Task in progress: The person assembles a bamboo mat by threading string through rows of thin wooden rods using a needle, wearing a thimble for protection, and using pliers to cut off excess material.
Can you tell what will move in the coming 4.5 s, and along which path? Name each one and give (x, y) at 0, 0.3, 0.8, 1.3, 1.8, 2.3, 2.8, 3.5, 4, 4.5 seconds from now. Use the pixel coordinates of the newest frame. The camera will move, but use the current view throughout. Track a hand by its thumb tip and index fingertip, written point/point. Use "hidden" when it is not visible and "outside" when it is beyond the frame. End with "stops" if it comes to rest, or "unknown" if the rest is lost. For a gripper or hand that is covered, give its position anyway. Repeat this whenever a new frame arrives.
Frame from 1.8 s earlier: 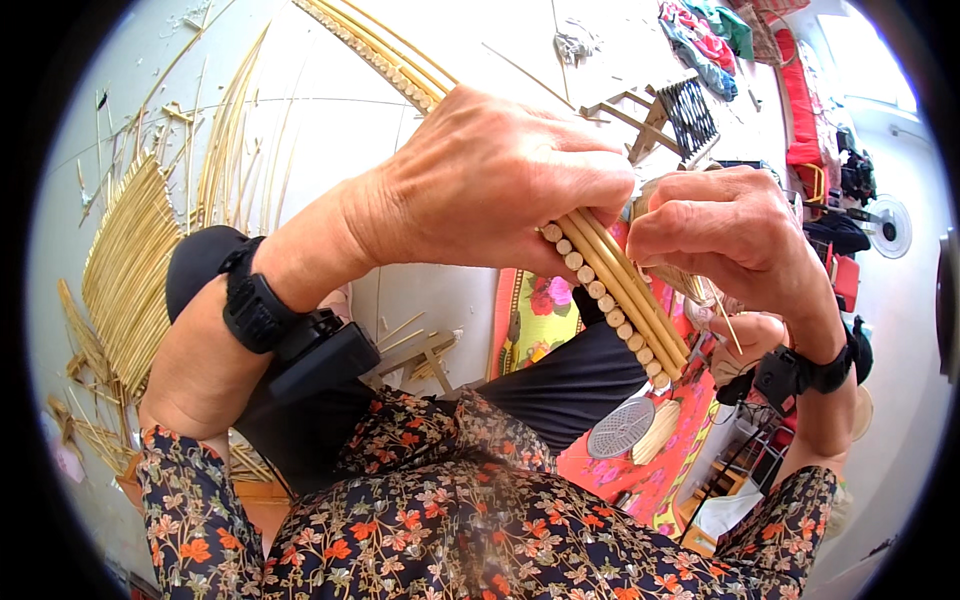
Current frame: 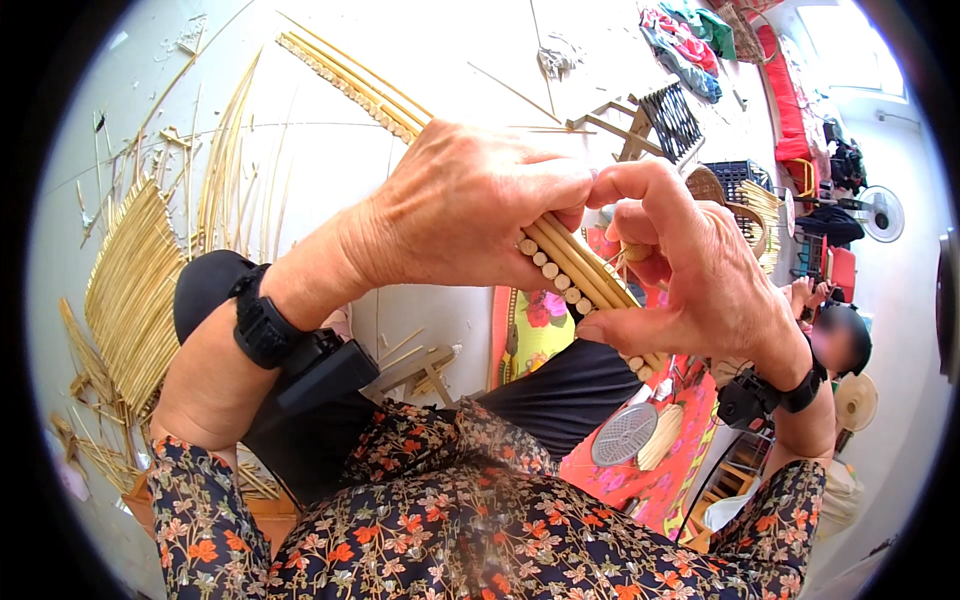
bamboo rod mat with framed edges: (540, 232) (538, 234) (525, 200) (626, 279) (776, 554) (773, 591) outside outside (793, 592) outside
left hand: (536, 250)/(546, 217) (538, 253)/(549, 213) (538, 234)/(556, 195) (668, 341)/(690, 281) outside unknown
right hand: (596, 320)/(595, 192) (588, 328)/(572, 207) (644, 351)/(706, 176) (713, 348)/(759, 304) (758, 568)/(795, 531) outside/(789, 572) outside/(777, 582) outside/(779, 580) outside/(823, 549) outside/(821, 573)

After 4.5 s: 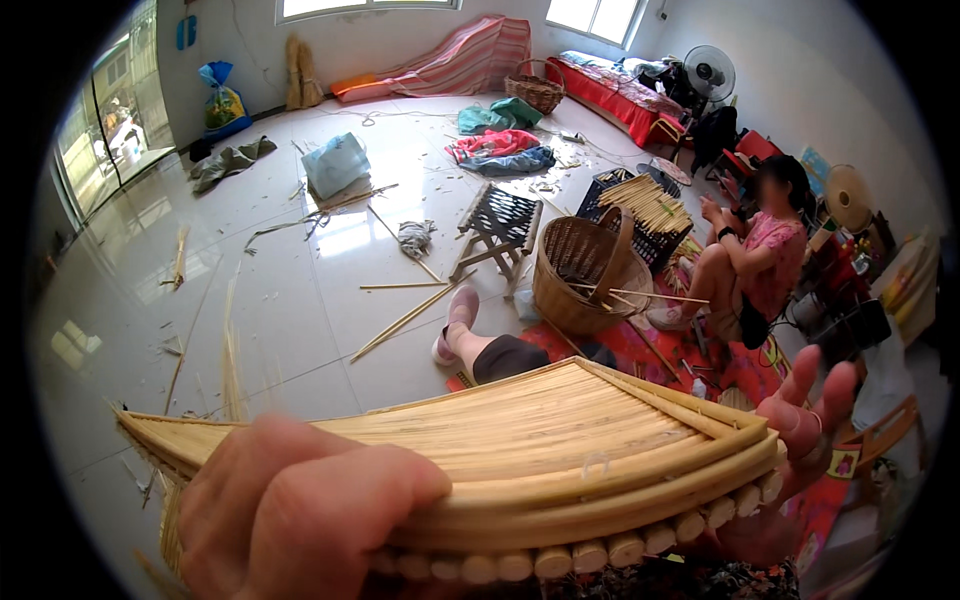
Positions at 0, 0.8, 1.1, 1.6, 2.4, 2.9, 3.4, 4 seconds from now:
bamboo rod mat with framed edges: (480, 435) (418, 384) (401, 369) (476, 377) (493, 353) (494, 352) (492, 358) (450, 372)
metal sewing needle: hidden (480, 443) hidden hidden (517, 417) (535, 411) hidden hidden
left hand: (494, 520)/(423, 462) (488, 418)/(384, 363) (465, 373)/(381, 352) (516, 405)/(498, 392) (501, 391)/(485, 375) (509, 388)/(493, 373) (500, 409)/(491, 395) (463, 472)/(448, 410)
right hand: (720, 474)/(769, 382) (549, 496)/(540, 416) (493, 457)/(512, 377) (534, 431)/(549, 405) (546, 446)/(551, 435) (524, 435)/(531, 420) (526, 463)/(537, 456) (544, 491)/(547, 485)

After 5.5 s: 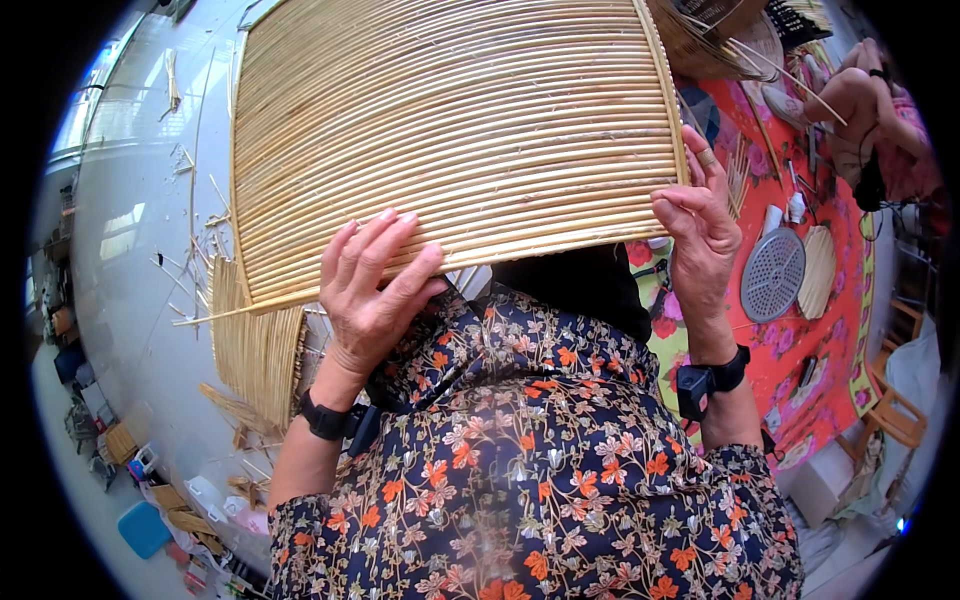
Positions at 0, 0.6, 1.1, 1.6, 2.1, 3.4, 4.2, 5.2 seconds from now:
bamboo rod mat with framed edges: (458, 127) (459, 128) (463, 126) (467, 130) (459, 145) (432, 118) (426, 126) (454, 113)
left hand: (436, 282)/(433, 248) (447, 270)/(456, 250) (491, 300)/(477, 254) (484, 274)/(480, 244) (498, 268)/(502, 252) (469, 254)/(469, 202) (397, 344)/(390, 339) (427, 357)/(425, 354)
right hand: (662, 204)/(663, 192) (635, 199)/(639, 196) (621, 219)/(625, 214) (595, 224)/(597, 217) (596, 222)/(597, 215) (614, 178)/(617, 176) (591, 145)/(583, 137) (630, 149)/(626, 142)

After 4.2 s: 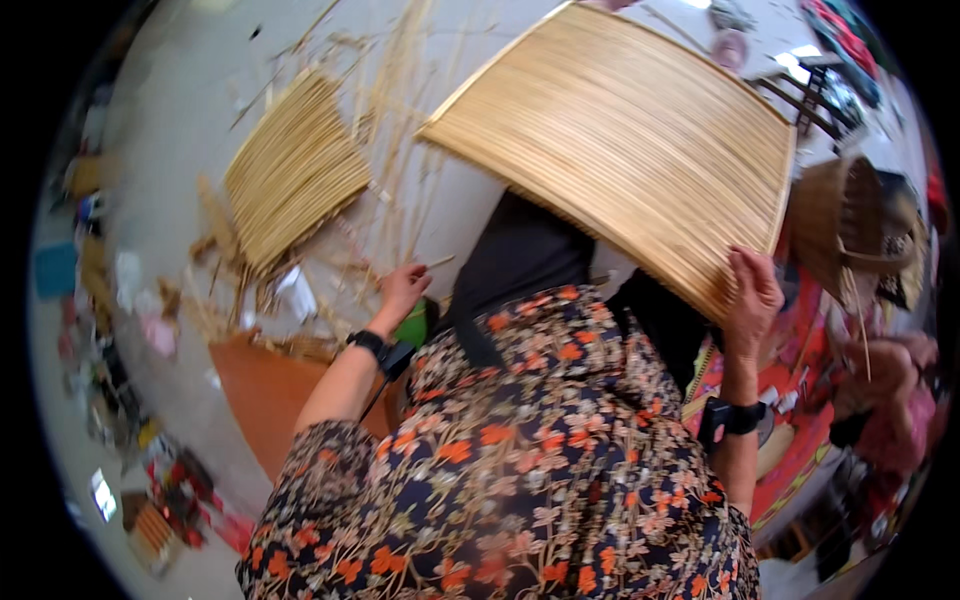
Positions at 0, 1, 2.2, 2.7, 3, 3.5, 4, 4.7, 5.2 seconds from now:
bamboo rod mat with framed edges: (638, 142) (646, 146) (677, 167) (735, 186) (723, 172) (747, 174) (752, 164) (711, 148) (724, 146)
left hand: (427, 278)/(422, 269) (438, 306)/(437, 302) (485, 295)/(505, 280) (498, 223)/(505, 214) (512, 115)/(559, 105) outside/(586, 1) outside (467, 282)/(475, 264) (423, 375)/(423, 371)
right hand: (734, 256)/(734, 247) (743, 276)/(743, 268) (754, 338)/(758, 332) (779, 358)/(783, 349) (777, 342)/(779, 335) (767, 317)/(771, 308) (775, 317)/(778, 306) (779, 319)/(781, 312) (784, 314)/(785, 307)

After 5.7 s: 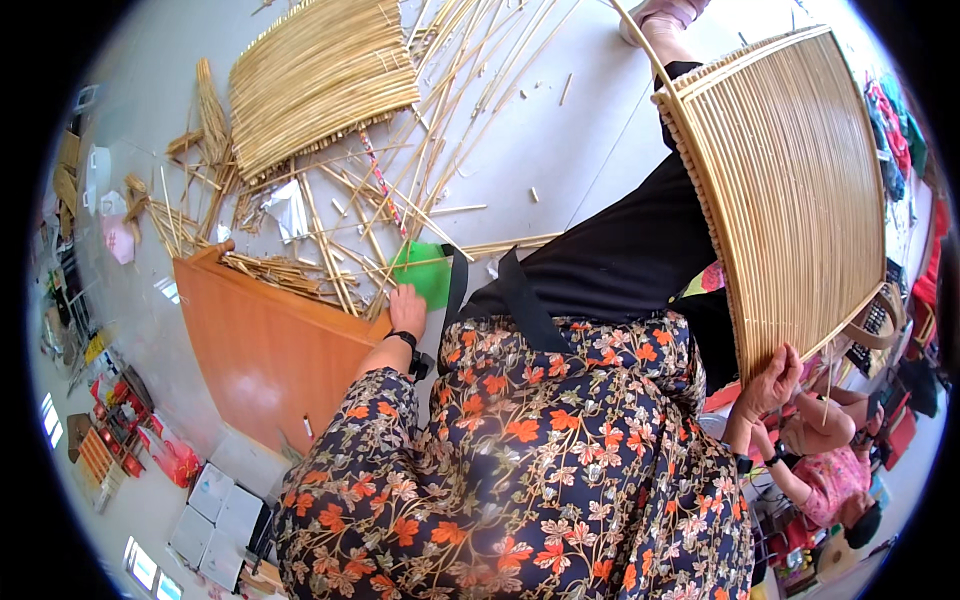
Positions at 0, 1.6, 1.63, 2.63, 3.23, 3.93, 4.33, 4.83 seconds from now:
bamboo rod mat with framed edges: (787, 195) (735, 159) (733, 165) (725, 167) stops
small ball of white string: hidden (466, 186) (478, 180) (740, 264) (705, 239) (692, 240) (604, 163) hidden
length of white string: hidden hidden hidden (757, 274) (732, 256) (731, 271) (725, 284) (738, 326)
left hand: (419, 300)/(419, 300) (453, 191)/(466, 172) (464, 185)/(479, 165) (744, 245)/(754, 243) (715, 222)/(728, 222) (701, 233)/(712, 227) (601, 149)/(615, 144) (514, 128)/(527, 132)
right hand: (784, 353)/(787, 348) (755, 287)/(755, 282) (752, 286)/(752, 280) (752, 285)/(767, 269) (758, 303)/(757, 299) (757, 295)/(747, 288) (797, 376)/(789, 372) (830, 445)/(815, 439)

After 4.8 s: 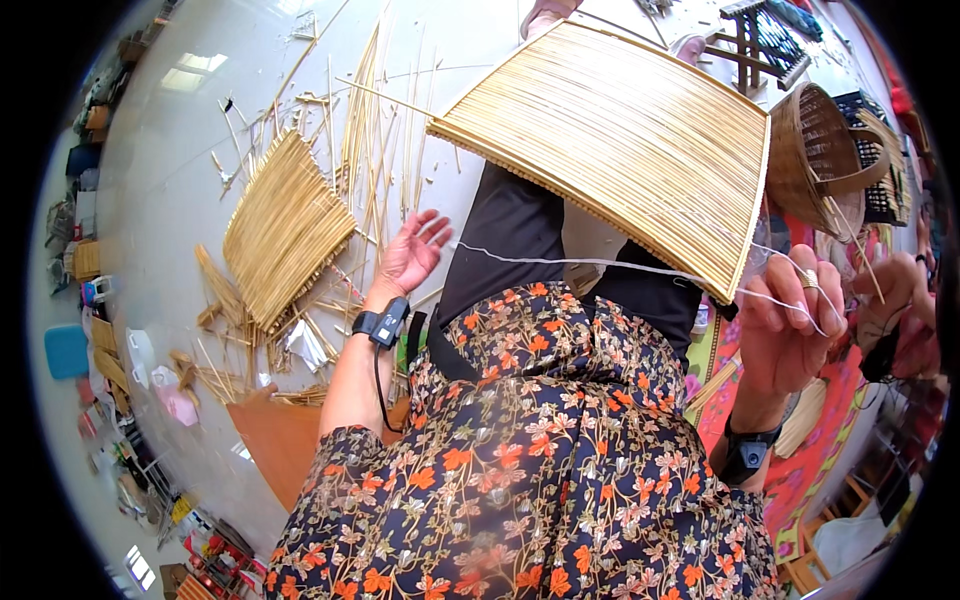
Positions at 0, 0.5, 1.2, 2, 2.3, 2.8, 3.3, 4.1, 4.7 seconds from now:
length of white string: (615, 264) (610, 255) (570, 208) (614, 255) (677, 266) (621, 270) (595, 247) (632, 214) (636, 225)
left hand: (420, 216)/(437, 214) (428, 215)/(433, 210) (339, 200)/(347, 209) (359, 202)/(360, 206) (599, 296)/(615, 289) (582, 239)/(589, 233) (515, 204)/(518, 198) (605, 268)/(617, 256) (635, 267)/(640, 256)
right hand: (847, 322)/(828, 330) (815, 318)/(796, 318) (849, 253)/(844, 256) (822, 320)/(822, 318) (783, 268)/(770, 263) (670, 287)/(659, 299) (677, 285)/(671, 291) (670, 258)/(661, 244) (656, 251)/(648, 237)

